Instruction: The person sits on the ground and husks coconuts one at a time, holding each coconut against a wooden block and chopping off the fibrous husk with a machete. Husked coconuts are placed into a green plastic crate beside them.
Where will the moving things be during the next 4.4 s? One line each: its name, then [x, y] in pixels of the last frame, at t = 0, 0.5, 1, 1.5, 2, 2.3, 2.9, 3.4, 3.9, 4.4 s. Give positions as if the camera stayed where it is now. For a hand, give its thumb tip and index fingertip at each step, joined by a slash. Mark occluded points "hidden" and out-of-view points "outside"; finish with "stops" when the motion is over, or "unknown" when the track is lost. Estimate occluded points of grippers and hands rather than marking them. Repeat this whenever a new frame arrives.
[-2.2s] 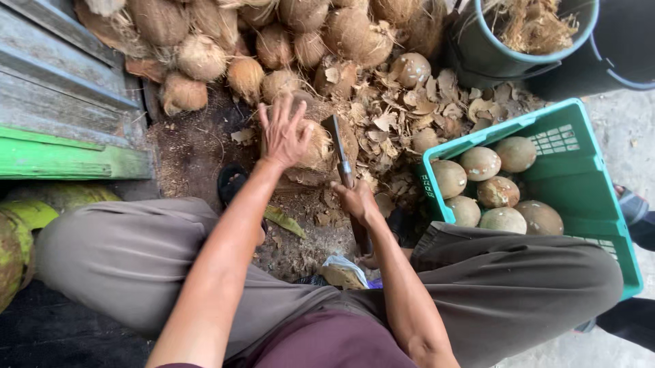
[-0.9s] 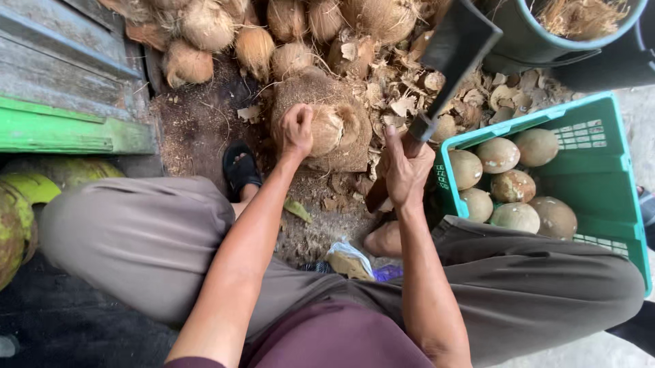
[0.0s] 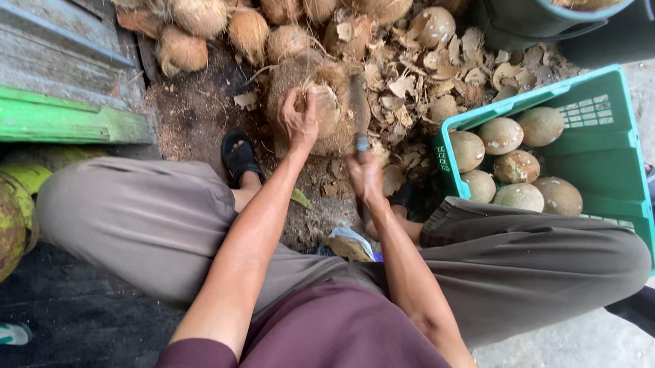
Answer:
brown fibrous coconut: [316, 110] [316, 113] [314, 104] [304, 104] [300, 103] [297, 96] [289, 93] [289, 93] [304, 108] [303, 104]
machete with wooden handle: [361, 141] [352, 148] [393, 125] [372, 133] stops
tuft of husk fiber: hidden hidden hidden hidden hidden hidden [312, 186] [436, 114] hidden hidden
left hand: [318, 91]/[308, 95] [311, 93]/[301, 89] [327, 92]/[312, 93] [318, 93]/[307, 83] [311, 91]/[299, 77] [314, 86]/[295, 77] [301, 68]/[285, 79] [313, 81]/[290, 78] [324, 113]/[316, 93] [320, 98]/[306, 80]
right hand: [347, 148]/[350, 159] [336, 160]/[342, 168] [376, 137]/[383, 142] [334, 121]/[326, 88] [325, 113]/[324, 112] [312, 120]/[310, 112] [311, 183]/[316, 189] [449, 113]/[464, 106] [321, 149]/[312, 90] [312, 124]/[333, 124]

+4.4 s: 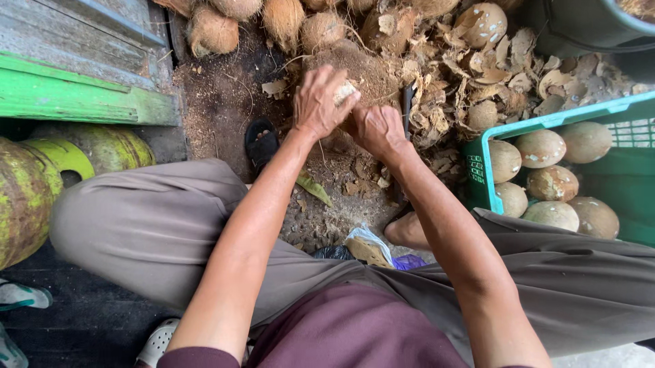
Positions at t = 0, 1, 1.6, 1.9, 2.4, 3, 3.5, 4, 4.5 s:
machete with wooden handle: [406, 118] [406, 118] [406, 118] [406, 118] [402, 139] [422, 125] [400, 136] [409, 136] [413, 135]
tuft of husk fiber: hidden [362, 154] [375, 228] hidden hidden hidden hidden hidden hidden
left hand: [354, 95]/[341, 74] [367, 120]/[353, 76] [364, 87]/[320, 64] [353, 83]/[341, 61] [335, 73]/[289, 75] [335, 75]/[319, 82] [336, 74]/[332, 89] [335, 74]/[334, 87] [342, 77]/[338, 90]
right hand: [344, 123]/[365, 124] [362, 144]/[366, 155] [378, 240]/[395, 234] [611, 84]/[644, 72] [392, 163]/[411, 137] [407, 135]/[415, 131] [387, 152]/[389, 163] [390, 149]/[392, 160] [391, 147]/[398, 165]

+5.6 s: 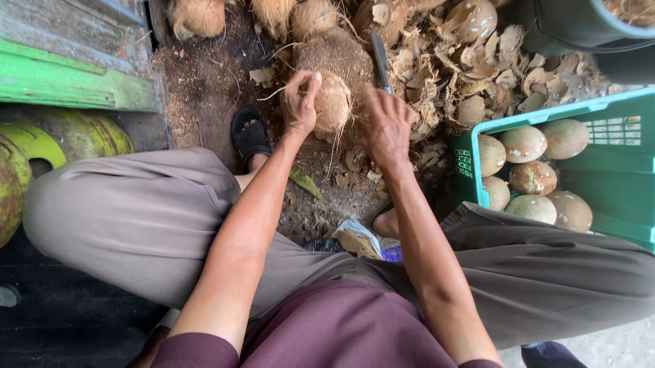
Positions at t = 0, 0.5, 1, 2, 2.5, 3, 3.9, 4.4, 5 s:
brown fibrous coconut: [324, 102] [323, 97] [328, 99] [332, 93] [333, 94] stops
machete with wooden handle: [387, 90] [387, 90] [387, 90] [392, 132] [403, 131] [399, 137] [373, 134] [380, 135] [381, 128]
left hand: [316, 74]/[318, 83] [319, 67]/[310, 69] [315, 79]/[315, 74] [320, 60]/[323, 81] [320, 64]/[325, 84] [323, 64]/[327, 84] [338, 63]/[327, 63] [329, 63]/[333, 85] [334, 66]/[330, 81]
right hand: [367, 127]/[369, 91] [349, 198]/[352, 200] [460, 75]/[461, 72] [378, 153]/[381, 155] [376, 154]/[375, 157] [373, 146]/[374, 162] [361, 150]/[369, 160] [368, 149]/[373, 161] [368, 150]/[377, 152]

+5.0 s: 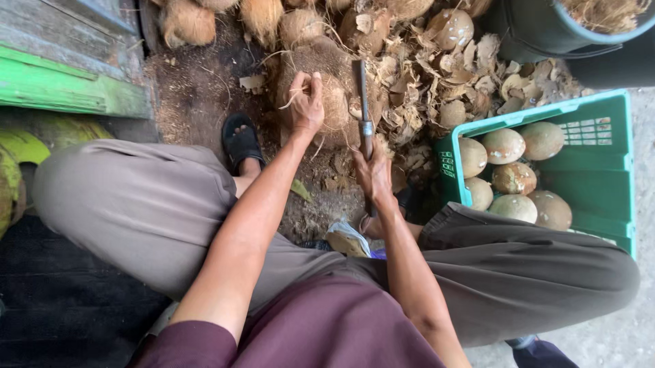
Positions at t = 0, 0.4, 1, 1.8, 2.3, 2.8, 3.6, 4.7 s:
machete with wooden handle: [366, 131] [394, 122] [363, 137] [360, 139] [393, 126] [386, 125] [377, 132] [364, 134]
left hand: [320, 73]/[318, 88] [315, 67]/[320, 84] [313, 70]/[316, 88] [321, 68]/[320, 87] [323, 76]/[322, 87] [315, 81]/[315, 83] [313, 75]/[317, 93] [314, 80]/[306, 61]
right hand: [355, 153]/[364, 155] [373, 142]/[376, 156] [348, 147]/[355, 164] [346, 149]/[355, 158] [365, 141]/[365, 152] [365, 141]/[369, 157] [355, 146]/[362, 162] [348, 147]/[356, 162]

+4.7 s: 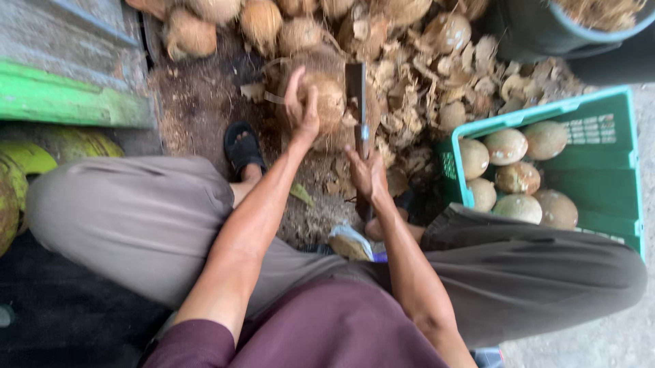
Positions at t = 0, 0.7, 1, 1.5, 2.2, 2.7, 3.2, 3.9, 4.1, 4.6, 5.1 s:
machete with wooden handle: [362, 135] [369, 132] [356, 136] [362, 141] [396, 127] [399, 128] [356, 135] [367, 135] [366, 130] [365, 135] [382, 130]
left hand: [312, 83]/[303, 65] [312, 69]/[314, 91] [313, 70]/[314, 93] [309, 78]/[311, 96] [317, 70]/[322, 82] [313, 60]/[315, 85] [312, 67]/[311, 75] [313, 72]/[322, 92] [313, 70]/[320, 91] [314, 80]/[318, 83] [309, 72]/[307, 79]
right hand: [347, 149]/[356, 163] [352, 145]/[357, 161] [347, 146]/[350, 158] [349, 152]/[359, 168] [372, 142]/[375, 159] [366, 140]/[364, 155] [352, 146]/[351, 150] [352, 138]/[357, 153] [351, 140]/[355, 148] [351, 152]/[356, 164] [356, 144]/[360, 162]

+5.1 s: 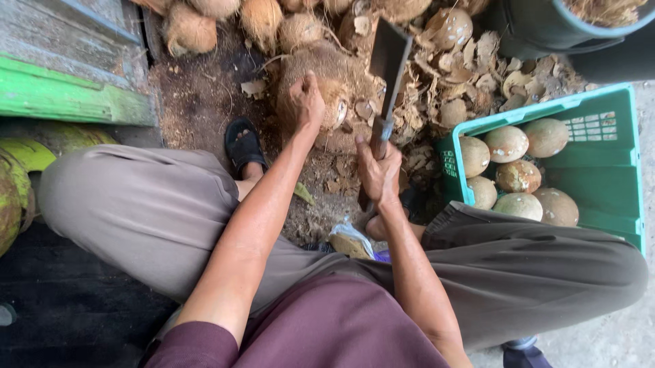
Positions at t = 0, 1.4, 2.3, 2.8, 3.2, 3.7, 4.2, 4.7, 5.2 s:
machete with wooden handle: [383, 127] [362, 140] [371, 137] [370, 135] [371, 132] [359, 139] [396, 120] [368, 136] [365, 139]
left hand: [310, 71]/[307, 78] [307, 88]/[317, 96] [316, 73]/[318, 90] [318, 76]/[319, 92] [318, 74]/[319, 84] [322, 78]/[321, 89] [323, 81]/[324, 94] [330, 84]/[324, 93] [329, 83]/[320, 74]
right hand: [357, 141]/[360, 159] [350, 153]/[355, 166] [355, 146]/[362, 162] [354, 149]/[362, 167] [359, 147]/[361, 159] [351, 150]/[359, 165] [371, 137]/[373, 148] [359, 142]/[366, 154] [348, 153]/[359, 168]

